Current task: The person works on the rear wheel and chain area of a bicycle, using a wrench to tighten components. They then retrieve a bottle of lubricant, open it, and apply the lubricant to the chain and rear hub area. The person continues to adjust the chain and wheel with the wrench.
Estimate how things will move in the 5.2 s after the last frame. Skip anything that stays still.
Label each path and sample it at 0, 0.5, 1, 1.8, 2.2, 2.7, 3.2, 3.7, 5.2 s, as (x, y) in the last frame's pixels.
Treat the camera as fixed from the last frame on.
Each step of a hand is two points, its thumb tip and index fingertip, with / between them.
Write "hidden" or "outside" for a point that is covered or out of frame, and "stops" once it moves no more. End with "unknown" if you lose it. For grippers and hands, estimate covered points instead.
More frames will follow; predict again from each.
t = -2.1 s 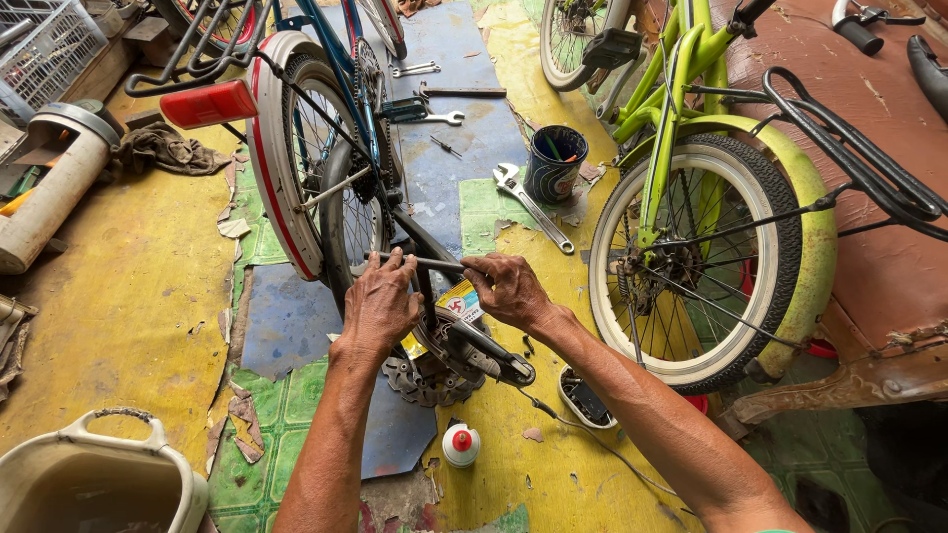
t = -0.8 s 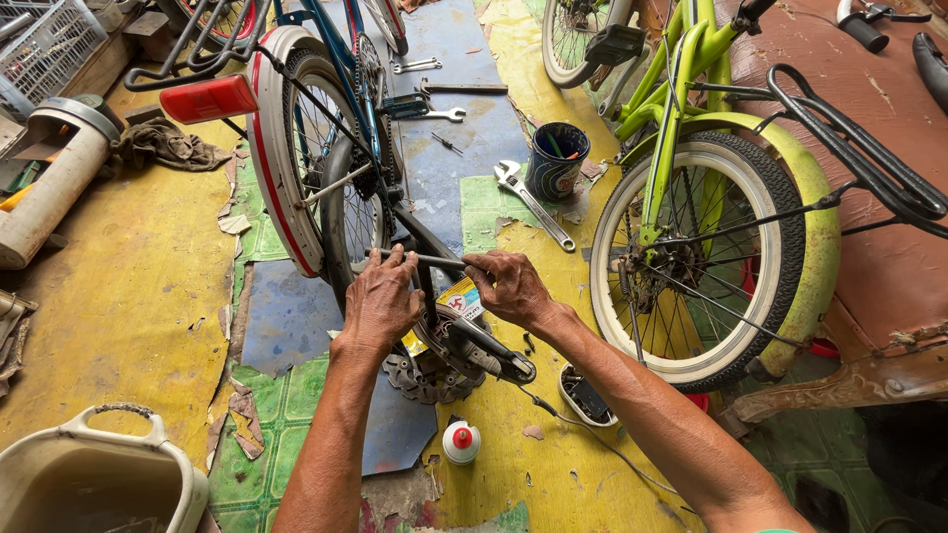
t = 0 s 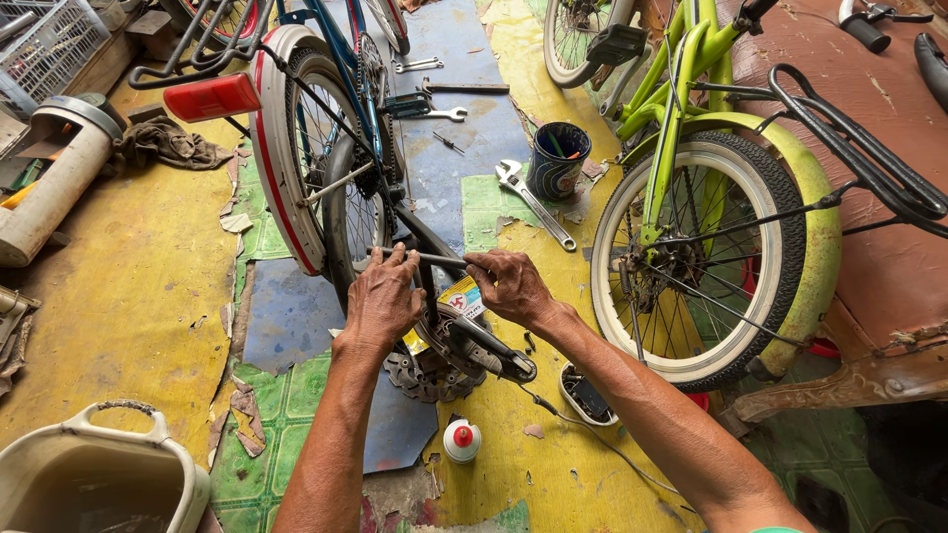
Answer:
white squeeze bottle with red nozzle: (462, 438) (462, 438) (462, 438) (462, 438) (462, 438) (462, 438) (462, 438) (442, 448) (419, 436)
left hand: (418, 297)/(413, 253) (418, 296)/(413, 252) (417, 295)/(412, 251) (418, 295)/(413, 250) (419, 295)/(413, 250) (413, 303)/(411, 257) (409, 311)/(403, 257) (400, 310)/(404, 259) (408, 312)/(408, 258)
right hand: (469, 269)/(464, 259) (468, 270)/(464, 258) (469, 268)/(464, 257) (469, 268)/(464, 257) (470, 269)/(465, 257) (492, 288)/(502, 291) (494, 485)/(466, 398) (421, 484)/(423, 421) (398, 424)/(406, 432)

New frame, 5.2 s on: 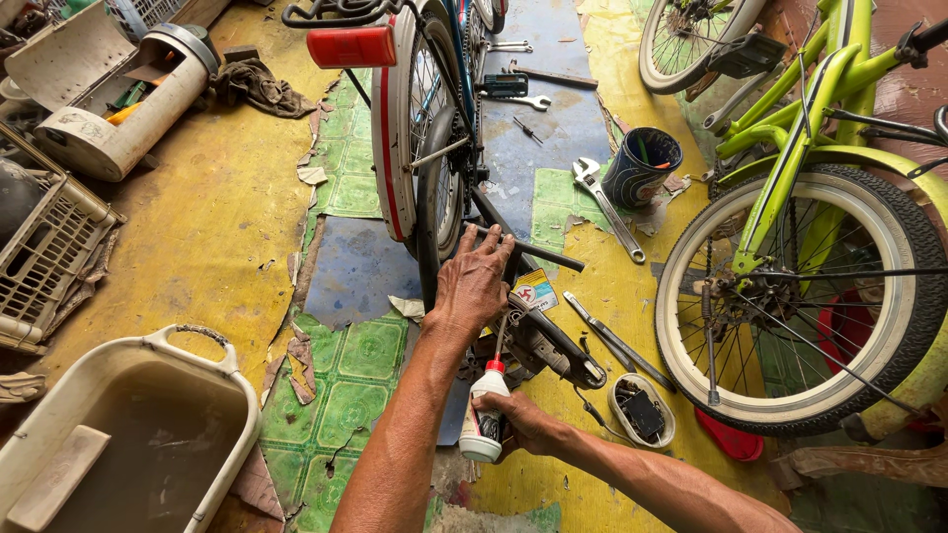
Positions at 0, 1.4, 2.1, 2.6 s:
right hand: (472, 399)/(472, 407) (467, 407)/(469, 408) (473, 406)/(477, 410) (472, 420)/(477, 418)

